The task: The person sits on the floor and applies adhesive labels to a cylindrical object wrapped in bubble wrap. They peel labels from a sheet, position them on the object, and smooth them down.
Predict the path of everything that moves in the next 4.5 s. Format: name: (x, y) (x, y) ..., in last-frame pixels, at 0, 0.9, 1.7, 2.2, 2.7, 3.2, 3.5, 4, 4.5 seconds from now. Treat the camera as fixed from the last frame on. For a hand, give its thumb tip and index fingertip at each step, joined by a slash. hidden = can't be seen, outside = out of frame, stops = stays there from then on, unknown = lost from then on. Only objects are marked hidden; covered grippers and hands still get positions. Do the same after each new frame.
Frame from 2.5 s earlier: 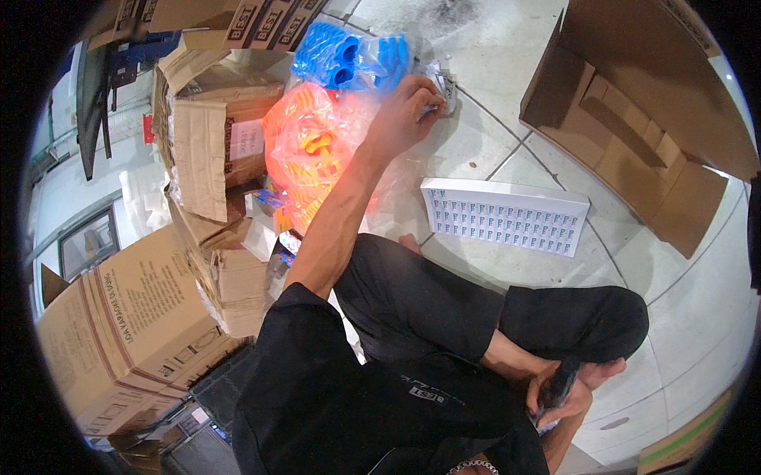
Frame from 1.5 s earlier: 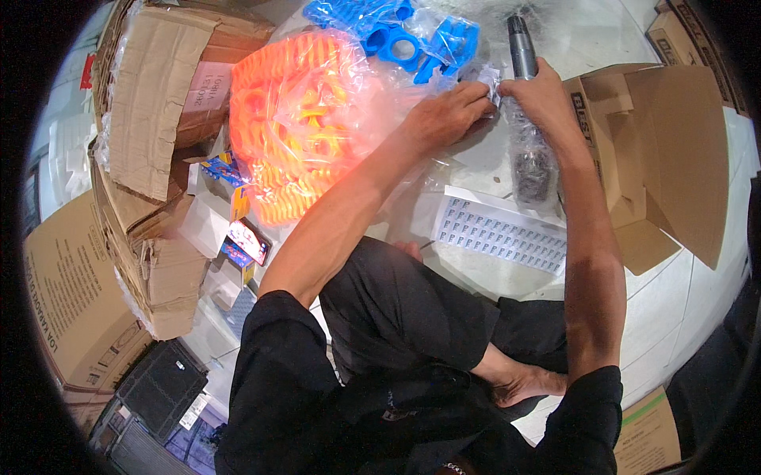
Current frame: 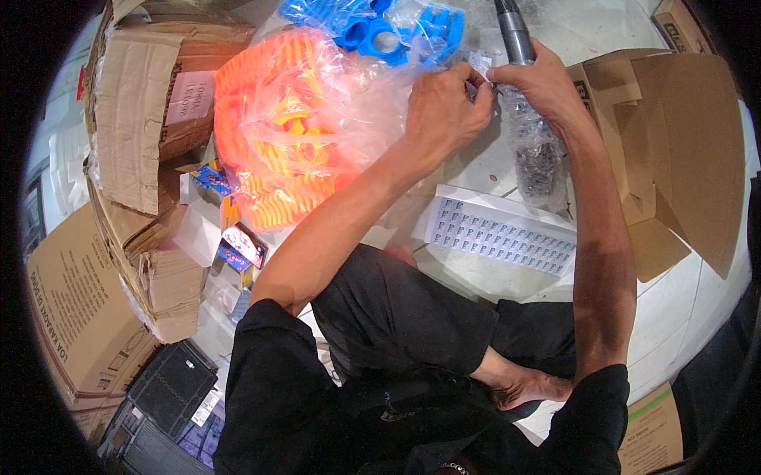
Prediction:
black microphone in bubble wrap: (528, 101) (529, 102) (523, 101) (537, 108) (567, 417) outside outside outside outside
crumpled silver sticker scrap: (480, 71) (479, 74) (471, 77) (457, 103) (495, 391) outside outside outside outside
left hand: (490, 88)/(475, 85) (480, 83)/(470, 88) (459, 85)/(451, 89) (429, 107)/(437, 112) (447, 388)/(456, 369) outside outside outside outside
right hand: (493, 74)/(506, 57) (497, 75)/(509, 57) (492, 79)/(509, 56) (503, 82)/(525, 66) (519, 415)/(595, 364) outside/(514, 460) outside/(482, 457) outside/(473, 469) outside/(449, 469)

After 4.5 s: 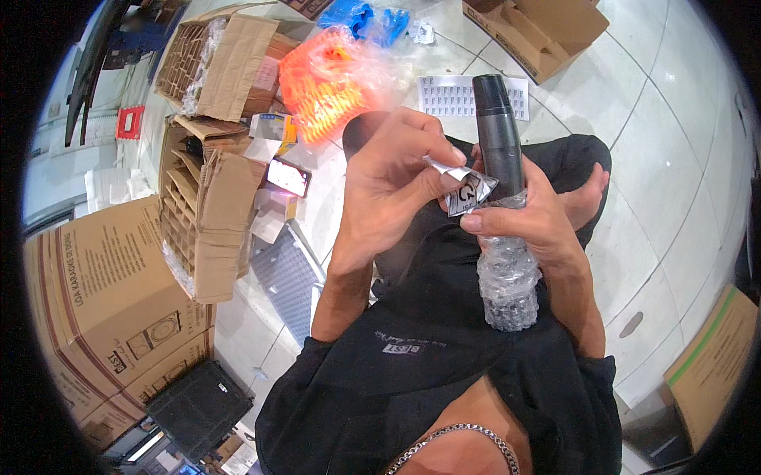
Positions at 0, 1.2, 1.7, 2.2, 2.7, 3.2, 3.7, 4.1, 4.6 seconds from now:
black microphone in bubble wrap: (505, 202) (503, 207) (502, 202) (502, 204) (497, 206) (511, 202) (498, 213) (500, 214) (510, 217)
crumpled silver sticker scrap: (466, 186) (481, 173) (474, 173) (473, 169) (481, 174) (403, 155) (491, 162) (493, 164) (440, 136)
left hand: (456, 175)/(454, 159) (487, 169)/(465, 132) (487, 171)/(473, 132) (485, 168)/(467, 144) (487, 169)/(468, 160) (403, 141)/(377, 153) (491, 156)/(466, 162) (501, 161)/(465, 164) (448, 135)/(409, 147)
right hand: (469, 223)/(469, 161) (466, 204)/(477, 149) (469, 197)/(479, 148) (467, 198)/(485, 149) (462, 205)/(476, 149) (478, 203)/(489, 158) (462, 211)/(474, 165) (466, 214)/(478, 171) (476, 218)/(490, 181)

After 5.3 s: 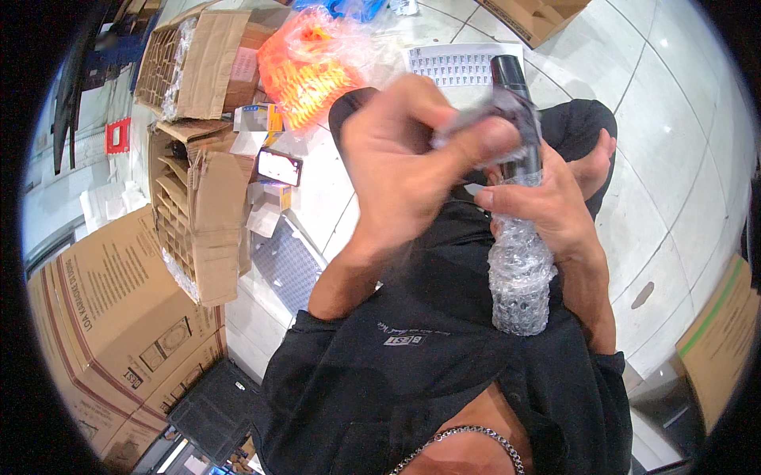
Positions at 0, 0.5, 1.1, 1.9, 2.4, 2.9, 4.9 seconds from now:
black microphone in bubble wrap: (520, 194) (521, 194) (526, 198) (523, 203) (524, 202) (522, 202) (593, 163)
crumpled silver sticker scrap: (493, 128) (431, 84) (439, 75) (523, 143) (528, 147) (528, 148) hidden
left hand: (506, 131)/(454, 139) (459, 92)/(394, 122) (444, 77)/(391, 107) (538, 154)/(493, 157) (538, 159)/(499, 158) (538, 154)/(498, 156) (420, 128)/(401, 112)
right hand: (482, 199)/(486, 147) (483, 197)/(492, 153) (491, 201)/(500, 162) (485, 207)/(486, 158) (488, 201)/(487, 156) (484, 200)/(489, 148) (590, 154)/(568, 124)

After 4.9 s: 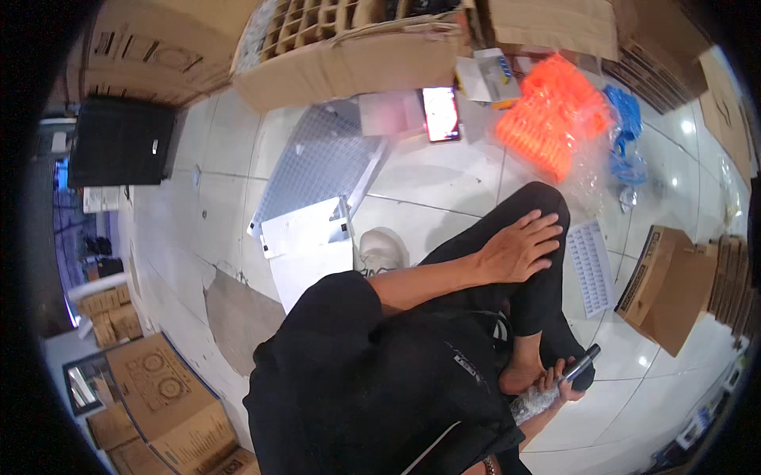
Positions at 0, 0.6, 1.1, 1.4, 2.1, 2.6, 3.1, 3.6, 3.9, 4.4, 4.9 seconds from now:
black microphone in bubble wrap: (555, 386) (540, 261) (536, 253) (535, 256) (441, 267) (500, 321) (517, 296) (522, 304) (525, 304) stops
large white sheet with silver labels: (309, 252) (309, 252) (309, 252) (311, 277) (320, 215) (394, 224) (443, 232) (451, 235) (453, 236) (460, 239) (464, 239)
left hand: (547, 267)/(554, 244) (522, 247)/(518, 198) (384, 202)/(383, 200) (326, 204)/(324, 195) (418, 193)/(421, 188) (452, 228)/(448, 192) (471, 252)/(477, 226) (476, 256)/(479, 244) (479, 254)/(482, 240) (482, 260)/(483, 248) (485, 259)/(485, 247)
right hand: (561, 382)/(573, 355) (541, 244)/(539, 204) (536, 237)/(534, 196) (534, 237)/(534, 196) (420, 277)/(427, 242) (479, 334)/(491, 291) (495, 299)/(504, 268) (500, 306)/(511, 275) (504, 307)/(515, 277) stops

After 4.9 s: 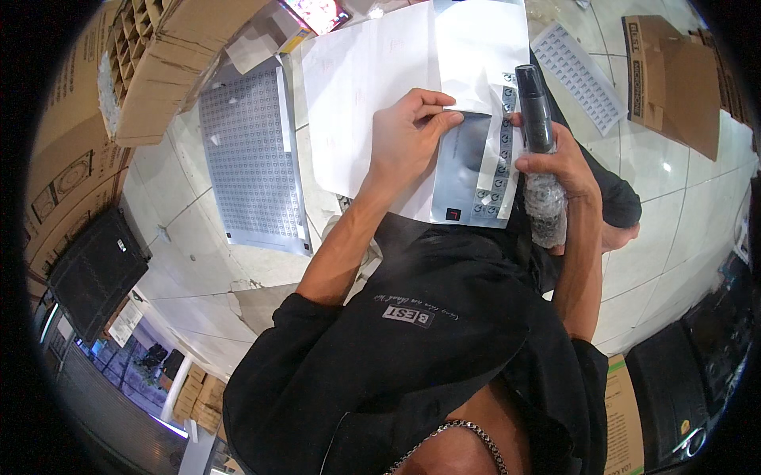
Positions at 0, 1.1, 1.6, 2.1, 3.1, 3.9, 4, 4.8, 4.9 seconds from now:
black microphone in bubble wrap: (541, 157) (540, 156) (539, 155) (524, 168) (506, 166) (503, 164) stops
smooth silver adhesive film piece: (466, 138) (468, 134) (467, 149) (470, 158) (465, 159) (457, 150) (455, 150) (452, 144) (450, 144)
left hand: (458, 119)/(451, 106) (461, 115)/(455, 110) (459, 141)/(461, 136) (468, 159)/(471, 146) (467, 161)/(466, 155) (469, 154)/(460, 148) (468, 154)/(459, 149) (464, 147)/(455, 144) (464, 148)/(454, 144)
right hand: (518, 166)/(513, 124) (518, 162)/(512, 122) (516, 158)/(513, 122) (488, 166)/(525, 131) (481, 159)/(520, 127) (474, 152)/(519, 127) (474, 151)/(519, 127) (475, 157)/(519, 128) (470, 157)/(518, 128)

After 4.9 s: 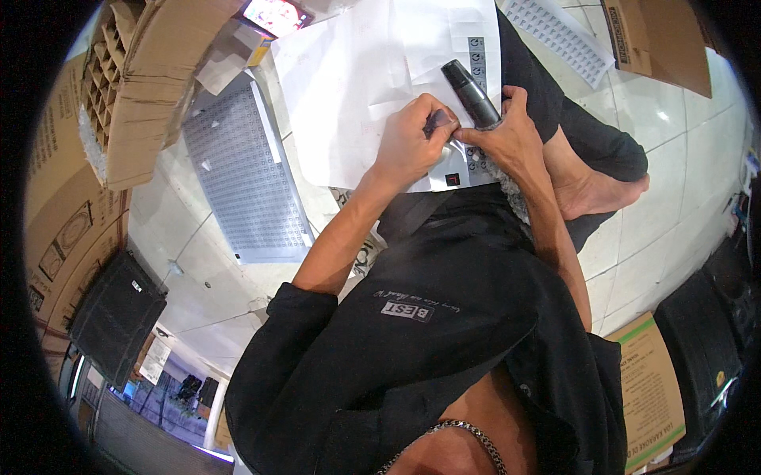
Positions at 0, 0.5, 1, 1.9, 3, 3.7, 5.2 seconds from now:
black microphone in bubble wrap: (493, 138) (491, 139) (568, 138) (647, 187) (634, 197) (606, 195) (615, 200)
large white sheet with silver labels: (388, 90) (389, 88) (408, 94) stops
smooth silver adhesive film piece: (438, 122) (431, 120) (459, 99) (644, 83) (640, 177) (671, 130) (645, 127)
left hand: (452, 124)/(442, 122) (434, 106)/(423, 103) (451, 117)/(441, 76) (644, 64)/(639, 39) (637, 173)/(639, 153) (666, 160)/(661, 138) (647, 121)/(647, 105)
right hand: (461, 133)/(506, 95) (459, 134)/(504, 96) (517, 121)/(546, 86) (649, 180)/(632, 136) (650, 216)/(612, 153) (590, 197)/(594, 155) (602, 206)/(601, 170)

